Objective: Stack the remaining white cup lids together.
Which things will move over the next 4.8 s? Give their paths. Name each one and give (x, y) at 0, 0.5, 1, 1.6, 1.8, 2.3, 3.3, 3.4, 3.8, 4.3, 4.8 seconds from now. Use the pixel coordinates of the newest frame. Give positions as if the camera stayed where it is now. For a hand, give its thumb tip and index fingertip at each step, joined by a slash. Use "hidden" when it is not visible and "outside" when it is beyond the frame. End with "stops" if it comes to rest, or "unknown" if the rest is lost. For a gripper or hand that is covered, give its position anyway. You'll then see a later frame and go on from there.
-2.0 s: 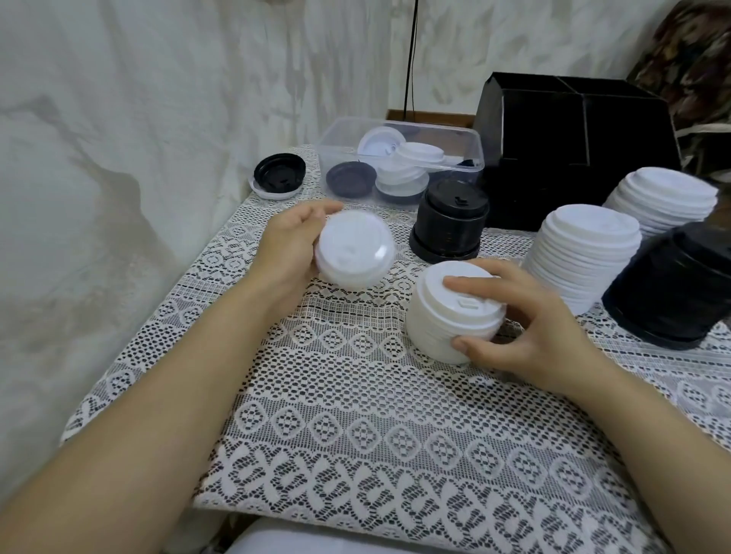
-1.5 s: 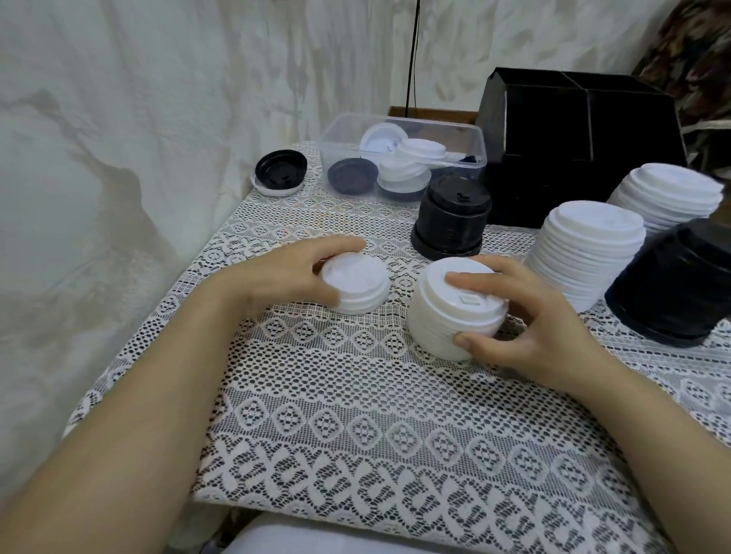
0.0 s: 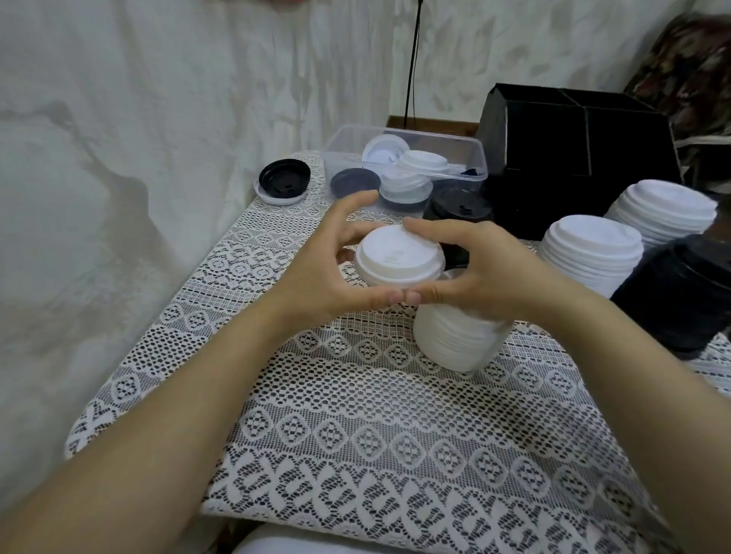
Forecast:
short stack of white cup lids: (459, 334) (459, 334) (464, 323) (462, 325) (462, 327) (462, 326) (470, 330) (469, 330) (465, 326) (465, 324) (472, 288)
white cup lid: (397, 282) (391, 258) (378, 269) (380, 282) (376, 282) (375, 275) (475, 298) (475, 299) (470, 296) hidden hidden
white cup lid: (400, 251) (465, 208) (471, 292) (470, 297) (470, 298) (471, 297) hidden hidden hidden hidden hidden
left hand: (405, 296)/(381, 196) (406, 298)/(377, 217) (389, 298)/(370, 232) (406, 314)/(377, 238) (384, 302)/(384, 244) (389, 308)/(381, 223) (459, 326)/(468, 258) (461, 326)/(472, 270) (450, 317)/(463, 278) (453, 318)/(461, 281) (434, 298)/(439, 251)
right hand: (407, 302)/(397, 217) (463, 254)/(463, 185) (483, 339)/(457, 278) (463, 343)/(454, 287) (464, 340)/(454, 286) (464, 338)/(456, 287) (485, 342)/(465, 282) (486, 343)/(463, 283) (473, 335)/(454, 282) (446, 375)/(451, 288) (451, 336)/(474, 259)

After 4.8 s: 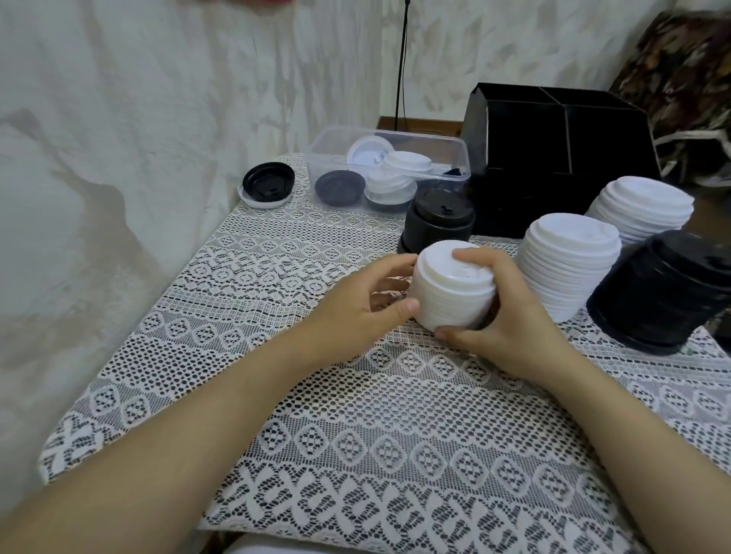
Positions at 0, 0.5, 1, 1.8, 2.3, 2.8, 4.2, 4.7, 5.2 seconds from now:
short stack of white cup lids: (452, 289) (444, 287) (447, 289) (447, 289) (447, 288) (446, 287) (441, 308) (439, 303) (437, 302)
black cup lid: (268, 182) (268, 182) (264, 176) (299, 202) (371, 283) hidden (369, 274) (369, 274) (363, 280)
white cup lid: (263, 204) (263, 204) (286, 210) (320, 217) (358, 247) (359, 275) (450, 272) stops
left hand: (417, 299)/(421, 252) (326, 239)/(316, 208) (313, 215)/(301, 198) (310, 230)/(310, 240) (326, 235)/(337, 222) (379, 307)/(364, 232) (443, 301)/(444, 251) (390, 303)/(396, 217) (354, 307)/(378, 249)
right hand: (436, 337)/(455, 259) (430, 331)/(451, 255) (432, 331)/(454, 253) (433, 331)/(455, 252) (433, 331)/(455, 253) (432, 334)/(453, 256) (463, 291)/(451, 266) (465, 306)/(455, 274) (460, 306)/(454, 275)

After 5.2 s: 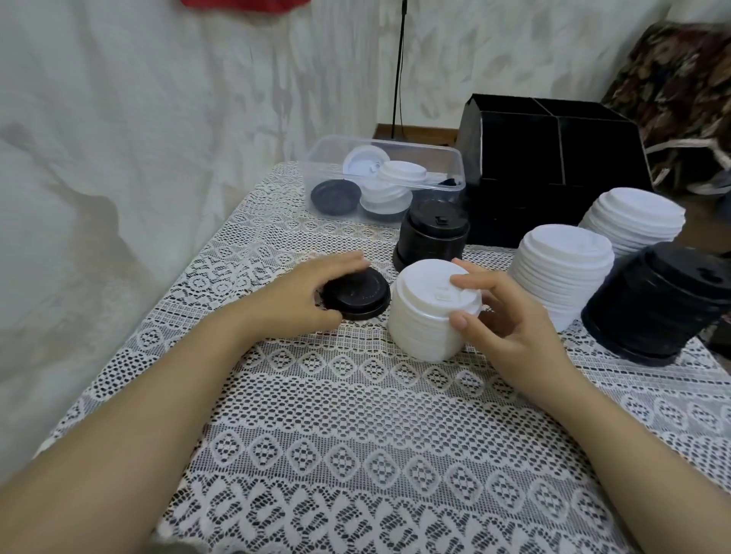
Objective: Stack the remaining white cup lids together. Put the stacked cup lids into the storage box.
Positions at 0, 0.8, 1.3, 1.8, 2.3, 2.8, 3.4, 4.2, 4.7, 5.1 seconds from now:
black cup lid: (356, 292) (360, 294) (360, 290) (354, 232) (423, 206) (429, 211) (425, 223) (447, 216) hidden hidden
left hand: (348, 318)/(373, 259) (355, 320)/(367, 264) (357, 316)/(364, 261) (365, 266)/(345, 211) (426, 235)/(417, 183) (431, 231)/(425, 194) (407, 240)/(412, 209) (420, 236)/(420, 202) (403, 264)/(423, 268) (419, 275)/(420, 256)
right hand: (454, 319)/(447, 287) (458, 322)/(447, 277) (448, 221)/(456, 187) (419, 243)/(436, 199) (426, 245)/(436, 200) (449, 220)/(441, 193) (440, 224)/(433, 200) (474, 220)/(475, 197) (472, 268)/(455, 264) (462, 278)/(458, 262)

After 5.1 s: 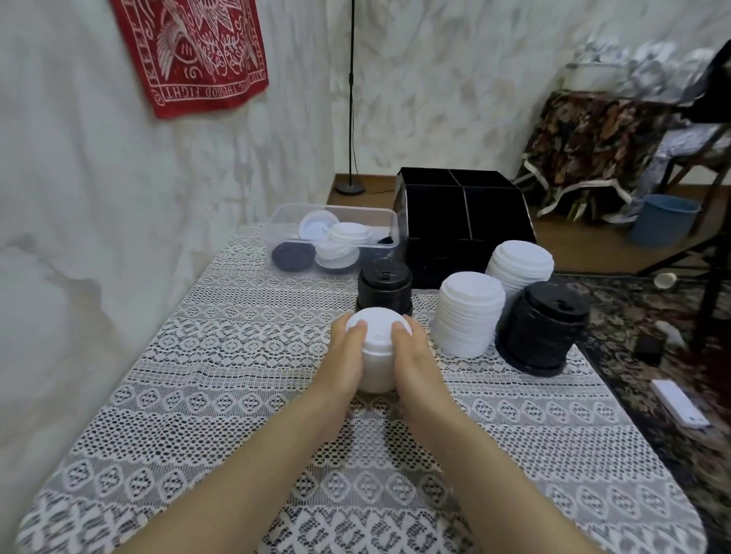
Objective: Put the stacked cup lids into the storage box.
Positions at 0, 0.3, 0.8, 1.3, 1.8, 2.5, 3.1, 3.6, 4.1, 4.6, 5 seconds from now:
short stack of white cup lids: (378, 348) (393, 328) (468, 265) (536, 236) (535, 233) (533, 240) (535, 242) (540, 233) stops
left hand: (361, 322)/(362, 305) (375, 302)/(380, 285) (468, 225)/(454, 220) (535, 196)/(520, 203) (524, 206)/(531, 217) (520, 212)/(533, 204) (523, 215)/(534, 206) (512, 212)/(514, 194) (386, 210)/(399, 192) (315, 235)/(323, 217) (309, 246)/(314, 233)
right hand: (394, 321)/(394, 307) (411, 299)/(410, 287) (495, 230)/(474, 226) (565, 201)/(545, 203) (558, 206)/(538, 213) (556, 216)/(550, 220) (554, 211)/(528, 228) (570, 208)/(577, 201) (475, 197)/(474, 164) (359, 233)/(360, 209) (362, 241)/(361, 252)

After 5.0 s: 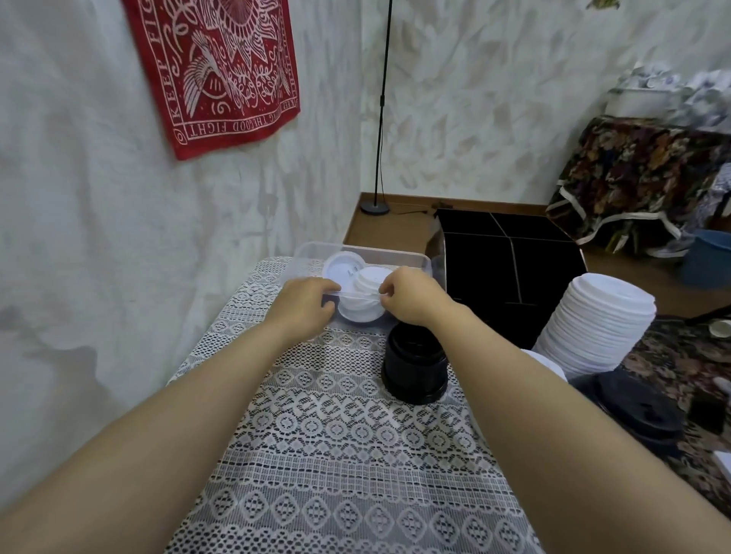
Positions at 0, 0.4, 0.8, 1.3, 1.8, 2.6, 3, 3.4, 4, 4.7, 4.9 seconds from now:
clear plastic storage box: (358, 284) (352, 283) (319, 265) (243, 344) (157, 514) outside stops
bunch of white and black cup lids: (365, 281) (365, 281) (365, 281) (365, 281) (365, 281) (273, 382) (273, 391) (272, 390) (273, 400) (274, 395) (272, 390)
white cup lid: (361, 312) (361, 312) (361, 312) (361, 312) (361, 312) (361, 312) (361, 312) (361, 312) (361, 312) (209, 461) (197, 479)
left hand: (330, 300)/(337, 283) (325, 294)/(322, 301) (286, 280)/(290, 287) (204, 353)/(210, 366) (139, 491)/(148, 496) (229, 397)/(182, 363) (241, 403)/(195, 372) (236, 404)/(206, 380) (231, 412)/(212, 403) (247, 417)/(242, 397) (234, 410)/(242, 399)
right hand: (390, 297)/(387, 308) (391, 301)/(377, 299) (365, 285)/(349, 286) (318, 356)/(296, 357) (253, 496)/(244, 489) (206, 435)/(270, 355) (231, 467)/(278, 381) (212, 470)/(270, 386) (232, 498)/(262, 406) (211, 484)/(266, 398) (208, 483)/(261, 399)

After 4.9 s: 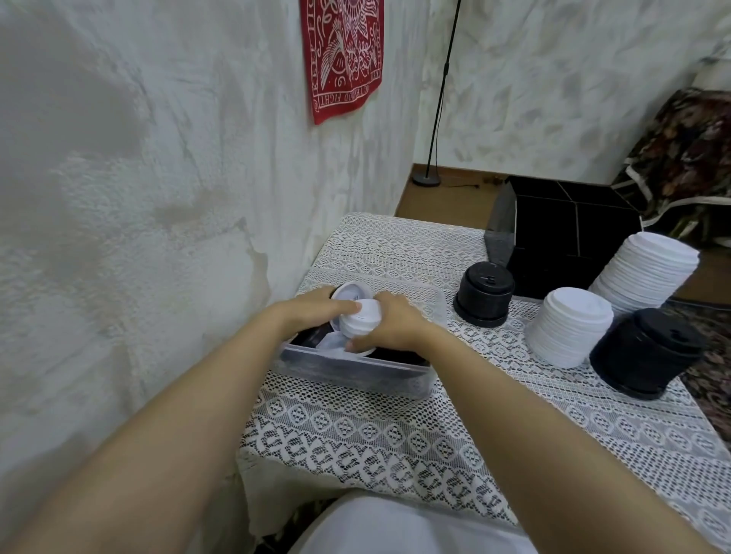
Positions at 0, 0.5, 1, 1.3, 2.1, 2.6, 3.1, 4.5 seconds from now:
bunch of white and black cup lids: (359, 315) (357, 293) (400, 279) (463, 288) (528, 371) (536, 385) (533, 399) (521, 386)
white cup lid: (339, 345) (342, 326) (499, 544) (499, 544) (499, 544) (499, 544) (499, 544) hidden
black cup lid: hidden (343, 338) (394, 386) (394, 386) (394, 386) (394, 386) (416, 391) (453, 406)
black cup lid: (401, 356) (413, 345) (586, 486) stops
left hand: (359, 308)/(361, 303) (356, 284)/(354, 300) (401, 270)/(397, 284) (461, 274)/(455, 277) (528, 363)/(510, 342) (517, 365)/(502, 331) (421, 363)/(429, 355) (450, 442)/(457, 404)
right hand: (344, 350)/(369, 308) (342, 320)/(362, 295) (389, 306)/(406, 278) (445, 313)/(464, 278) (504, 421)/(516, 349) (513, 421)/(534, 365) (510, 391)/(506, 377) (497, 413)/(502, 369)

